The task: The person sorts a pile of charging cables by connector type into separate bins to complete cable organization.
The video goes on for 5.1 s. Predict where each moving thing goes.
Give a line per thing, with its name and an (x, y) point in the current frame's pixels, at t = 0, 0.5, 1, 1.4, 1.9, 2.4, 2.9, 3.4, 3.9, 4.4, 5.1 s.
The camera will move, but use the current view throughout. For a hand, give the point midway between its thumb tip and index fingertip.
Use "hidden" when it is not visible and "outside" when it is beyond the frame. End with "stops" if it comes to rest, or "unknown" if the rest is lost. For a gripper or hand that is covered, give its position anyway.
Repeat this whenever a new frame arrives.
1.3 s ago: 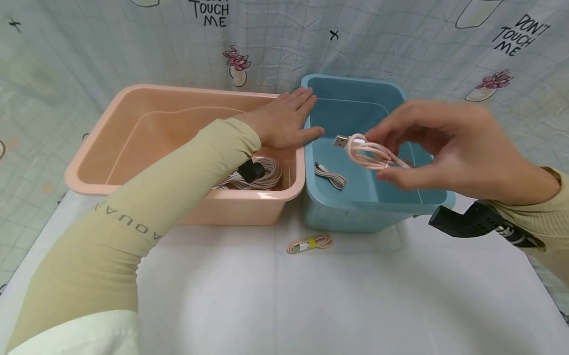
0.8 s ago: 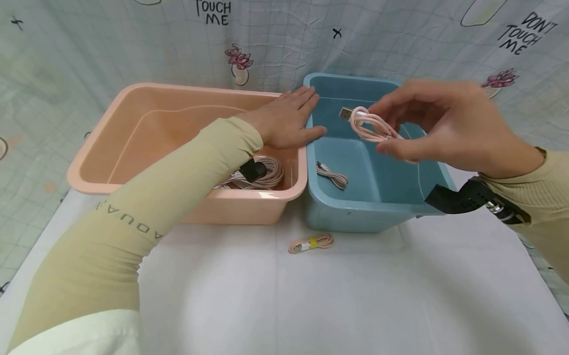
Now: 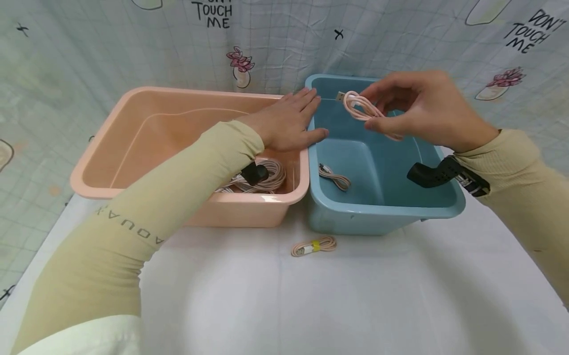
coiled pink charging cable: (365, 109) (355, 109) (350, 117) (350, 123) (349, 127) (347, 144) (337, 157) stops
right hand: (364, 113) (353, 111) (347, 120) (346, 125) (345, 130) (346, 129) (347, 127) (349, 120) (348, 125) (347, 138) (331, 204)

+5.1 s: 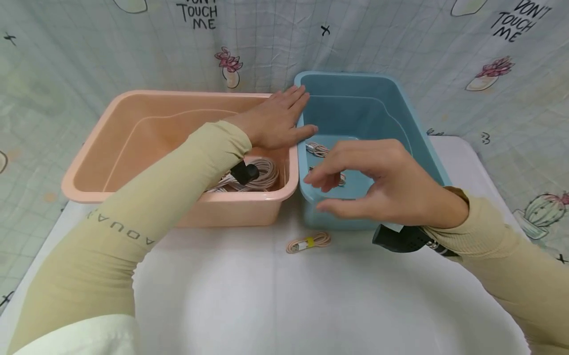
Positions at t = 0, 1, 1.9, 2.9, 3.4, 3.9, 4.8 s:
pink cable with yellow tie: (309, 243) hidden hidden (306, 249) (306, 250) (307, 250) (303, 259)
right hand: (315, 200) (295, 271) (294, 260) (300, 253) (301, 252) (300, 251) (299, 258)

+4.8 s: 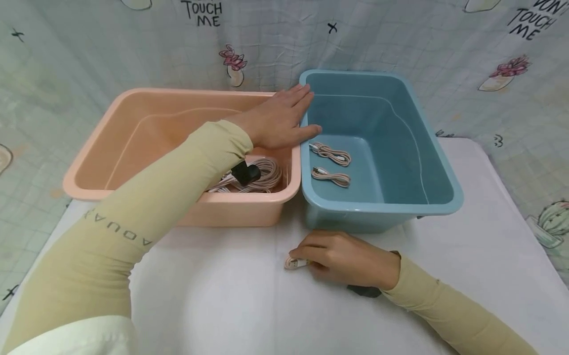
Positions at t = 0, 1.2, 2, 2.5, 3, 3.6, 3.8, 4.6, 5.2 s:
pink cable with yellow tie: (305, 261) (306, 269) (319, 268) (338, 234) (365, 184) (387, 118) (390, 106) (357, 96) (345, 109)
right hand: (300, 261) (305, 270) (316, 271) unknown

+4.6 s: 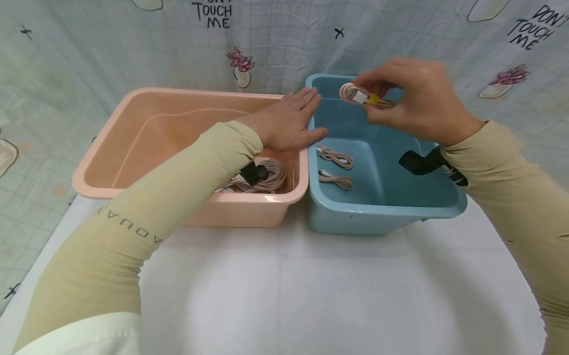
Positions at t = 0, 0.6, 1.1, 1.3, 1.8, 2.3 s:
pink cable with yellow tie: (367, 98) (353, 110) (348, 123) (348, 123) (335, 168) (335, 168)
right hand: (362, 95) (348, 111) (345, 120) stops

